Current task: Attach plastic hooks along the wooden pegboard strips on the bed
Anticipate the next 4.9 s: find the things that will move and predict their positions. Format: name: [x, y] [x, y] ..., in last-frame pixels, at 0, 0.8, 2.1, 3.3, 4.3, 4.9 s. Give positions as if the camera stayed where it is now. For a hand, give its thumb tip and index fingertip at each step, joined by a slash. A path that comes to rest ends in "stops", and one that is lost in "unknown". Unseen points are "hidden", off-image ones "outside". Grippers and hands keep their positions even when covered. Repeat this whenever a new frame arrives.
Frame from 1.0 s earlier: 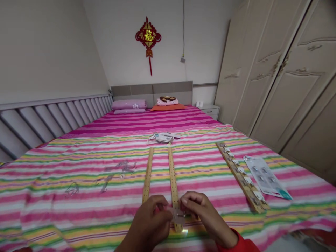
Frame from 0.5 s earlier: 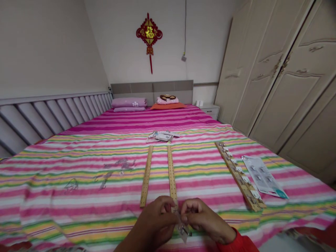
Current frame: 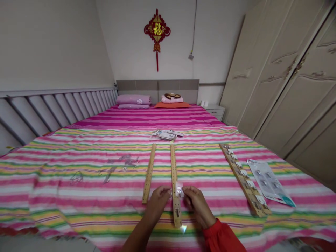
clear adhesive hook: [107, 178] [107, 178] [107, 178] [107, 178] [107, 179] [133, 176]
left hand: [172, 190]/[173, 190] [172, 189]/[171, 193] [171, 188]/[169, 192] [167, 187]/[165, 192] [104, 184]/[103, 187] [128, 179]/[126, 183]
right hand: [183, 186]/[185, 192] [178, 186]/[181, 192] [178, 187]/[181, 193] [180, 179]/[184, 190] [179, 181]/[185, 192] [181, 179]/[186, 190]

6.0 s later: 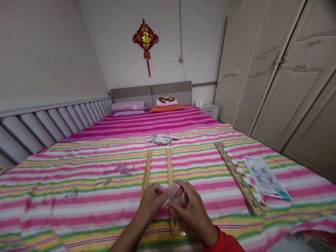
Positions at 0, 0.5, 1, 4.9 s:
clear adhesive hook: [173, 193] [175, 199] [177, 199] [172, 185]
left hand: [167, 194]/[162, 196] [167, 196]/[167, 197] [172, 189]/[176, 182] [107, 186]/[104, 190]
right hand: [173, 201]/[175, 181] [181, 193]/[177, 191] [180, 192]/[181, 198] [174, 174]/[179, 185]

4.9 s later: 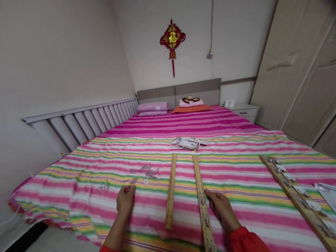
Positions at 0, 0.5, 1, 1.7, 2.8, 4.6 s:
clear adhesive hook: [133, 181] [134, 182] [178, 189] [207, 194] [200, 184] [199, 184]
left hand: [134, 185]/[131, 188] [134, 186]/[131, 192] [174, 197]/[176, 199] [205, 202]/[209, 206] [196, 178]/[195, 182] unknown
right hand: [206, 188]/[212, 202] [206, 187]/[212, 203] [208, 194]/[210, 198] [210, 200]/[210, 204] [203, 180]/[207, 186] [200, 183]/[198, 180]

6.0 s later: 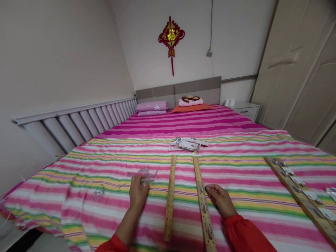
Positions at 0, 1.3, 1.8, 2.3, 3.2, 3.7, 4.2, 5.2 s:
clear adhesive hook: [144, 179] [147, 177] [163, 184] [196, 189] [214, 197] [204, 180] [200, 174] [199, 176]
left hand: [146, 182]/[146, 178] [147, 182]/[149, 182] [160, 184]/[159, 184] [187, 189]/[190, 190] [198, 188]/[197, 184] [203, 178]/[199, 176] [199, 175]/[198, 176] [197, 174]/[195, 175]
right hand: [206, 186]/[207, 189] [206, 186]/[207, 189] [207, 185]/[208, 189] [202, 194]/[201, 195] [220, 198]/[218, 200] [208, 182]/[208, 181] [204, 176]/[204, 179] [202, 175]/[204, 178]

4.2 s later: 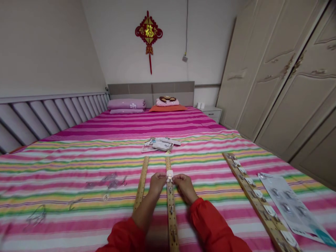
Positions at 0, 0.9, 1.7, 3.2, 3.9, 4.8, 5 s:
wooden pegboard strip: [171, 203] [171, 203] [171, 203] [174, 216] [176, 225] stops
clear adhesive hook: [170, 176] [170, 177] [170, 177] [173, 193] stops
clear adhesive hook: [106, 197] [106, 197] [106, 197] [106, 197] [106, 197] [97, 208] [113, 213]
left hand: [169, 176]/[168, 177] [168, 175]/[166, 176] [169, 175]/[168, 175] [173, 222]/[173, 216] [112, 195]/[95, 194] [102, 208]/[99, 200] [114, 216]/[111, 201]
right hand: [173, 177]/[174, 180] [173, 176]/[174, 178] [172, 177]/[174, 177] [177, 231]/[176, 226] [183, 212]/[184, 216] [184, 212]/[186, 217] [188, 211]/[188, 213]

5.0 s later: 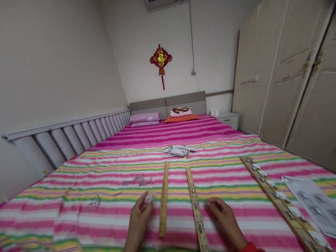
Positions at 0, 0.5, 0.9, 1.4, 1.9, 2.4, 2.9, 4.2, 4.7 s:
clear adhesive hook: [149, 199] [194, 208] [197, 214] [198, 213] [199, 213] [199, 202] [195, 186] [192, 175] [191, 178]
left hand: [151, 199]/[146, 191] [197, 215]/[196, 204] [196, 216]/[200, 219] [195, 213]/[193, 208] [195, 211]/[193, 214] [195, 201]/[195, 205] [194, 183]/[193, 185] unknown
right hand: [208, 201]/[209, 205] [202, 213]/[196, 205] [204, 223]/[205, 220] [205, 220]/[203, 217] [205, 223]/[203, 224] [207, 202]/[206, 207] [198, 181]/[201, 187] [193, 173]/[196, 176] [193, 175]/[195, 177]

